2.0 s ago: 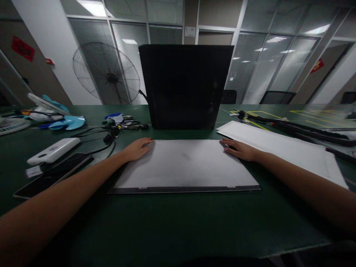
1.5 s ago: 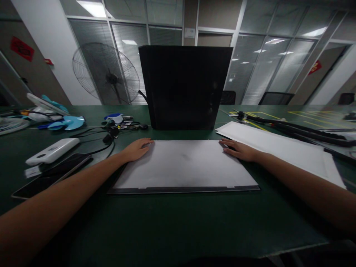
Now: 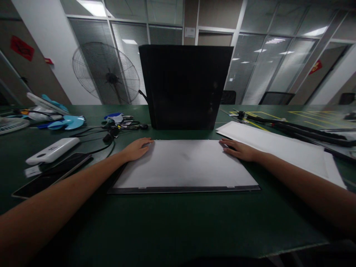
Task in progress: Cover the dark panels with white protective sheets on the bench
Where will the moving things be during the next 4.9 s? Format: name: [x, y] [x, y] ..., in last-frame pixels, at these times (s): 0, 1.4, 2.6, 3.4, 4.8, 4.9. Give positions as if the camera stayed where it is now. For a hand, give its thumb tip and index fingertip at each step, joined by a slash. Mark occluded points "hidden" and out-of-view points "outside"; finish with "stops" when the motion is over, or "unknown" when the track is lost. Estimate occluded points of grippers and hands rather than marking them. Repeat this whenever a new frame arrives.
translucent white protective sheet: [271, 147] [266, 146] [268, 150] [208, 158] [186, 160] [186, 160]
left hand: [148, 148]/[152, 142] [152, 148]/[156, 142] [150, 147]/[155, 141] [155, 143]/[156, 142] [152, 147]/[154, 142] [151, 147]/[155, 142]
right hand: [225, 150]/[218, 141] [235, 142]/[236, 137] [236, 143]/[235, 139] [210, 161]/[207, 154] [214, 153]/[210, 148] [213, 155]/[210, 150]

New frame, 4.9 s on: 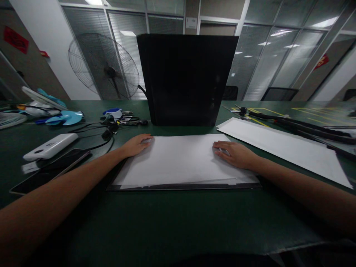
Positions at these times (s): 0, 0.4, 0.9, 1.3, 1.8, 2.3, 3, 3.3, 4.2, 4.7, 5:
right hand: [216, 153]/[212, 148] [221, 149]/[217, 142] [224, 148]/[220, 137] [225, 147]/[220, 136] [226, 143]/[221, 134] [225, 144]/[220, 135] [225, 145]/[220, 136] [225, 144]/[221, 137] [226, 145]/[219, 139] [226, 148]/[218, 138] [234, 138]/[234, 129]

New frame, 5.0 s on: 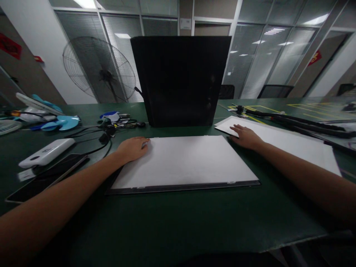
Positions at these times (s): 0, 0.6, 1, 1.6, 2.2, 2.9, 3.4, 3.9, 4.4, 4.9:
translucent white protective sheet: [270, 140] [272, 143] [259, 150] [212, 157] [188, 170] [185, 164] stops
right hand: [229, 137]/[229, 128] [236, 135]/[240, 136] [222, 141]/[223, 141] [215, 149]/[214, 144] [209, 166]/[198, 152] [220, 149]/[214, 141] [222, 145]/[218, 137] stops

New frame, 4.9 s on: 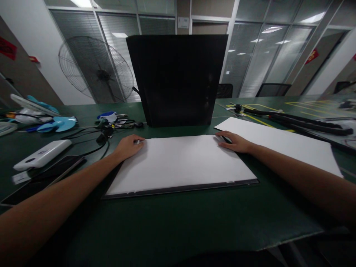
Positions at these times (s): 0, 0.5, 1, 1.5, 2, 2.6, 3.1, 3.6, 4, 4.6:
opaque white protective sheet: [275, 143] [275, 143] [279, 144] [289, 145] [261, 148] [204, 156] [205, 157] [186, 169] [181, 168] [176, 165]
right hand: [219, 144]/[214, 135] [227, 136]/[229, 128] [237, 134]/[237, 134] [241, 132]/[245, 134] [221, 135]/[226, 138] [213, 140]/[208, 140] [224, 139]/[227, 141] [211, 148]/[210, 147] [219, 143]/[215, 140] [221, 145]/[215, 138]

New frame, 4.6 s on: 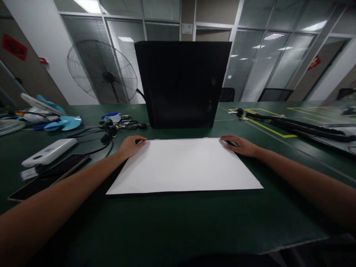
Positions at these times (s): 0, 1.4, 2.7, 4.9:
dark flat display panel: [184, 193] [184, 193] [184, 193] [188, 149]
opaque white protective sheet: [185, 164] [184, 163] [184, 163] [188, 137]
right hand: [226, 147]/[220, 140] [223, 144]/[218, 138] [222, 145]/[218, 139] [239, 136]/[232, 132]

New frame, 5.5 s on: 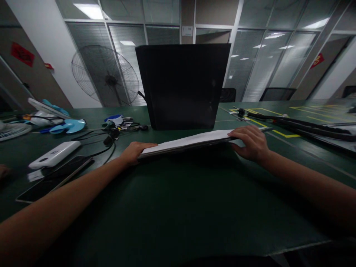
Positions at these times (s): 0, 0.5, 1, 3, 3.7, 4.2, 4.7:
dark flat display panel: [192, 147] [221, 132] [255, 119] [218, 145] [175, 186] [176, 182] [183, 170]
opaque white protective sheet: [192, 140] [217, 127] [251, 108] [262, 139] stops
left hand: [151, 156]/[158, 148] [153, 148]/[155, 141] [149, 148]/[154, 145] unknown
right hand: [232, 142]/[229, 136] [244, 125]/[245, 122] [274, 114]/[281, 109] [259, 135]/[258, 130] [217, 171]/[203, 156] [212, 154]/[210, 143] [217, 146]/[217, 141]

